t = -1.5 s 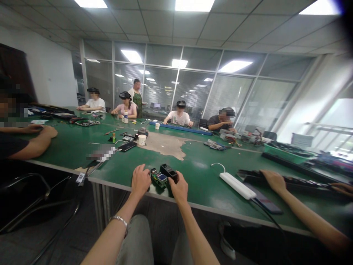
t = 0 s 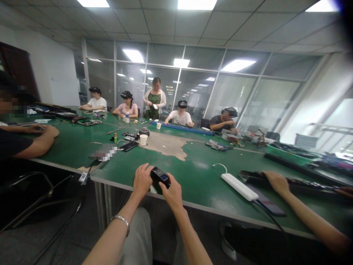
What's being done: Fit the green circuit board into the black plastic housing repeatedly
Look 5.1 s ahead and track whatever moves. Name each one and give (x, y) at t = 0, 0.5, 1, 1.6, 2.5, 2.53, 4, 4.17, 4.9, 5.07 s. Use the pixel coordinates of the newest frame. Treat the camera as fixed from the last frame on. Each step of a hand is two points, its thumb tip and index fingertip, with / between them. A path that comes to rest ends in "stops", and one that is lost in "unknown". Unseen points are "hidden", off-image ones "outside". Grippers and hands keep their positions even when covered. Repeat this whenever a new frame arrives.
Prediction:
black plastic housing: (160, 177) (161, 173) (172, 173) (171, 175) (160, 175) (160, 175) (172, 174) (172, 174) (167, 169) (166, 170)
right hand: (163, 183)/(167, 173) (164, 178)/(168, 171) (174, 177)/(178, 170) (174, 178)/(178, 173) (163, 179)/(168, 172) (163, 179)/(168, 173) (174, 179)/(183, 171) (175, 179)/(181, 172) (171, 175)/(174, 169) (169, 175)/(173, 169)

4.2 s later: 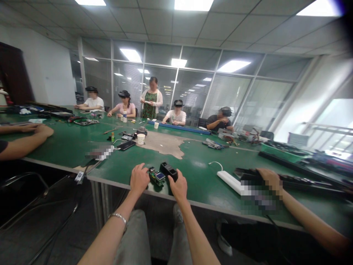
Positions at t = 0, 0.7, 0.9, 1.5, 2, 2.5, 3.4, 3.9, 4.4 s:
black plastic housing: (169, 172) (163, 166) (162, 167) (157, 171) (157, 176) (157, 171) (167, 172) (162, 166) (157, 171)
left hand: (146, 173)/(149, 171) (146, 174)/(150, 171) (146, 173)/(149, 171) (144, 172)/(147, 162) (145, 173)/(149, 166) (145, 172)/(148, 166) (146, 172)/(149, 171) (143, 172)/(146, 164) (143, 170)/(144, 157)
right hand: (171, 176)/(177, 169) (167, 172)/(170, 167) (165, 172)/(169, 167) (159, 176)/(164, 169) (159, 181)/(162, 174) (159, 175)/(163, 169) (170, 176)/(175, 170) (166, 170)/(170, 166) (159, 174)/(163, 168)

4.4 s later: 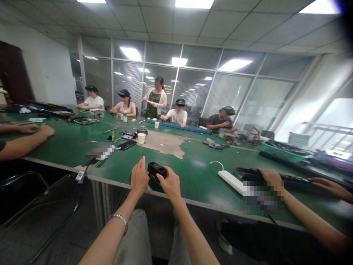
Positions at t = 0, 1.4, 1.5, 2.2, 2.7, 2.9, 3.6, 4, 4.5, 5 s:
black plastic housing: (158, 171) (168, 169) (168, 170) (166, 163) (159, 168) (158, 171) (159, 174) (160, 166) (170, 169) (170, 170)
green circuit board with small screen: (155, 180) (157, 175) (158, 175) (157, 175) (156, 180) (156, 180) (157, 178) (157, 177) (159, 174) (159, 174)
left hand: (144, 170)/(145, 157) (146, 172)/(149, 171) (146, 171)/(149, 171) (146, 172)/(149, 171) (143, 171)/(145, 159) (143, 170)/(145, 159) (145, 171)/(148, 165) (144, 172)/(148, 165) (146, 173)/(150, 171) (147, 173)/(150, 172)
right hand: (161, 174)/(164, 167) (171, 171)/(175, 165) (171, 173)/(177, 166) (169, 169)/(173, 165) (162, 173)/(165, 166) (161, 176)/(164, 168) (163, 179)/(165, 171) (164, 172)/(167, 166) (172, 173)/(177, 167) (172, 174)/(176, 169)

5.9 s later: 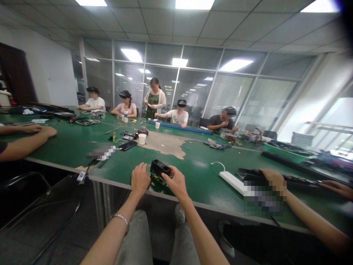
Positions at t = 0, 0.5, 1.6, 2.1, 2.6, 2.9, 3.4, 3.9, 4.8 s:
black plastic housing: (161, 168) (160, 175) (171, 169) (170, 171) (167, 166) (162, 168) (159, 174) (158, 176) (171, 170)
left hand: (145, 172)/(147, 164) (147, 172)/(151, 166) (147, 173)/(150, 171) (148, 174)/(150, 173) (148, 173)/(150, 172) (147, 172)/(150, 168) (146, 171)/(147, 159) (147, 172)/(151, 164) (147, 171)/(149, 169)
right hand: (164, 174)/(167, 166) (162, 180)/(165, 171) (173, 173)/(177, 168) (172, 177)/(176, 171) (171, 172)/(174, 168) (165, 174)/(167, 168) (163, 178)/(165, 170) (161, 181)/(164, 173) (172, 173)/(177, 169)

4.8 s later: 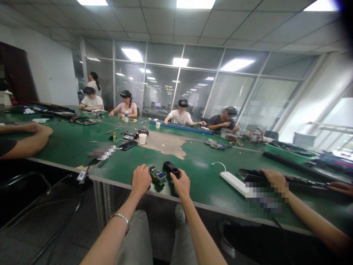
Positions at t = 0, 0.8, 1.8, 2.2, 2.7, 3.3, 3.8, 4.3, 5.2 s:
black plastic housing: (172, 170) (174, 168) (158, 172) (158, 176) (158, 171) (170, 170) (170, 171) (160, 168) (157, 176)
left hand: (148, 171)/(150, 169) (148, 172)/(150, 170) (147, 171)/(149, 159) (148, 171)/(151, 164) (146, 170)/(147, 162) (147, 171)/(149, 166) (147, 172)/(150, 171) (147, 172)/(150, 171) (146, 171)/(149, 163)
right hand: (173, 173)/(177, 169) (175, 172)/(179, 169) (161, 179)/(164, 171) (160, 180)/(164, 171) (161, 177)/(164, 169) (171, 174)/(178, 167) (171, 175)/(176, 170) (163, 174)/(166, 168) (160, 180)/(163, 171)

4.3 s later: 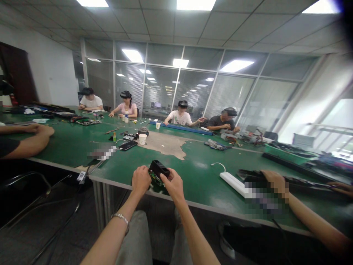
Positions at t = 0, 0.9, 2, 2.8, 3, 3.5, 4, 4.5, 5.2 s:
black plastic housing: (160, 169) (157, 176) (170, 171) (161, 169) (158, 170) (157, 176) (157, 176) (167, 163) (169, 171)
left hand: (147, 172)/(150, 171) (146, 171)/(149, 164) (147, 171)/(148, 167) (147, 173)/(149, 171) (145, 171)/(147, 164) (146, 171)/(148, 165) (146, 171)/(148, 164) (145, 170)/(146, 163) (147, 171)/(148, 168)
right hand: (163, 174)/(166, 169) (159, 180)/(162, 172) (172, 175)/(180, 169) (164, 174)/(167, 170) (162, 176)/(165, 170) (159, 181)/(164, 171) (159, 181)/(161, 174) (170, 168)/(173, 165) (172, 176)/(175, 170)

